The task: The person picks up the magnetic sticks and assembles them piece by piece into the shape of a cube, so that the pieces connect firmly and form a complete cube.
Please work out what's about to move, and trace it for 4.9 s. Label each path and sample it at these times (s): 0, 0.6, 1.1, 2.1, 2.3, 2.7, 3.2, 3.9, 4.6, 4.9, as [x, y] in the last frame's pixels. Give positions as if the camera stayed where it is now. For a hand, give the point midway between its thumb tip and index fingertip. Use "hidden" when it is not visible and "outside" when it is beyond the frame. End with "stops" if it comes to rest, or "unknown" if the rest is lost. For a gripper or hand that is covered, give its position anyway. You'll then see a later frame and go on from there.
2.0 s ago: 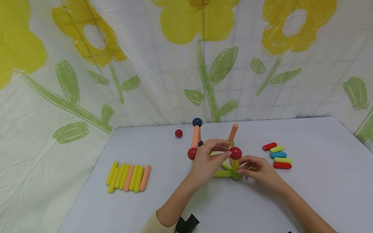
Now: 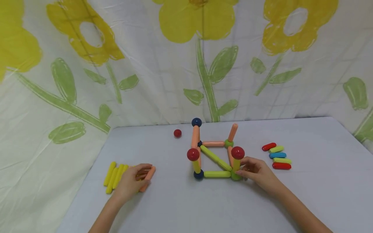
long peach magnetic stick: [148, 178] [153, 179] [156, 179] [167, 151] [175, 144] [202, 135] [210, 143] [215, 147] [219, 154] [219, 153]
left hand: [149, 174] [153, 175] [157, 175] [167, 147] [174, 140] [200, 133] [210, 141] [213, 149] [217, 155] [217, 155]

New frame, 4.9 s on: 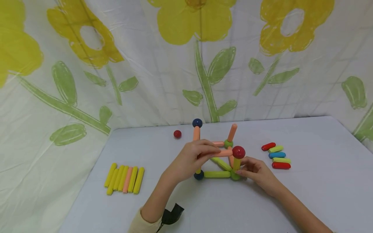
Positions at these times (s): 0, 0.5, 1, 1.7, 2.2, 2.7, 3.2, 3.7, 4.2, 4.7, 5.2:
magnetic stick-and-ball cube frame: [217, 159] [215, 158] [215, 158] [212, 159] [207, 161] [207, 161] [206, 161] [207, 161] [206, 161] [206, 161] [209, 160]
long peach magnetic stick: [217, 153] [217, 153] [216, 153] [210, 152] [206, 156] [205, 157] [204, 158] [204, 159] [203, 158] [203, 157] [208, 157]
left hand: [216, 155] [209, 150] [192, 149] [188, 146] [182, 150] [182, 155] [181, 155] [188, 126] [192, 126] [189, 126] [189, 127]
right hand: [234, 167] [235, 168] [234, 170] [229, 181] [225, 183] [222, 185] [222, 185] [222, 185] [222, 184] [223, 185] [227, 182]

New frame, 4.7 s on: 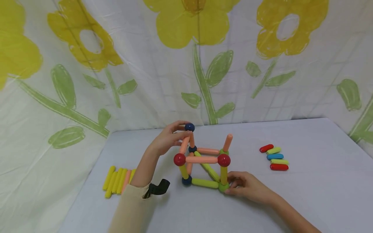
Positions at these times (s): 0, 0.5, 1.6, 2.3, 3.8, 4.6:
long yellow magnetic stick: hidden hidden [137, 183] [143, 186] [174, 139] [196, 156]
short red magnetic stick: [279, 167] [279, 167] [279, 167] [279, 168] [252, 133] [231, 149]
left hand: [188, 128] [187, 129] [138, 169] [145, 182] [177, 139] [200, 157]
right hand: [221, 186] [226, 184] [282, 162] [279, 169] [251, 136] [230, 154]

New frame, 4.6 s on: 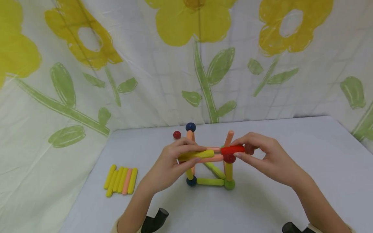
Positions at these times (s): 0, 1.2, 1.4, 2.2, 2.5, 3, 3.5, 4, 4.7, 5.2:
long yellow magnetic stick: [197, 155] [211, 179] [209, 179] [165, 142] [171, 147] [182, 148] hidden hidden [192, 165] [193, 164]
short red magnetic stick: [233, 150] [224, 152] [220, 150] [160, 119] [167, 127] [181, 136] [185, 139] [185, 138] [189, 140] [192, 141]
left hand: [201, 156] [217, 171] [214, 167] [162, 133] [169, 139] [180, 148] [186, 154] [183, 137] [187, 129] [186, 130]
right hand: [232, 153] [224, 146] [224, 146] [233, 154] [228, 169] [226, 180] unknown

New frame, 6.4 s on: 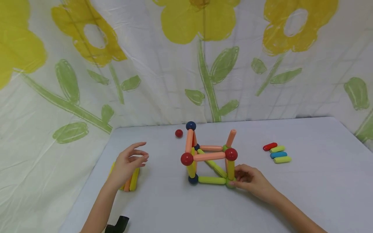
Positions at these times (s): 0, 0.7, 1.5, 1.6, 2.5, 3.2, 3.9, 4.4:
long yellow magnetic stick: [135, 179] [135, 179] [144, 181] [145, 181] [147, 172] [149, 169] [147, 167] [156, 156]
short lime-green magnetic stick: [282, 159] [282, 159] [282, 159] [282, 159] [282, 159] [282, 160] [283, 162] [274, 142]
left hand: [145, 149] [135, 165] [148, 175] [148, 175] [148, 164] [147, 161] [145, 159] [158, 149]
right hand: [228, 178] [228, 178] [228, 178] [228, 178] [241, 166] [280, 159] [278, 163] [270, 144]

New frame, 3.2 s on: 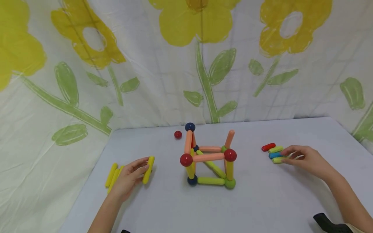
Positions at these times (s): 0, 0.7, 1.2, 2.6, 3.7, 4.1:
long yellow magnetic stick: [149, 170] [146, 168] [155, 157] [206, 172] [203, 184] [205, 180]
short lime-green magnetic stick: [280, 160] [281, 162] [272, 142] [230, 159] [223, 177] [226, 175]
left hand: [146, 163] [144, 160] [157, 150] [210, 169] [207, 182] [209, 179]
right hand: [279, 159] [276, 164] [268, 145] [232, 158] [228, 175] [226, 177]

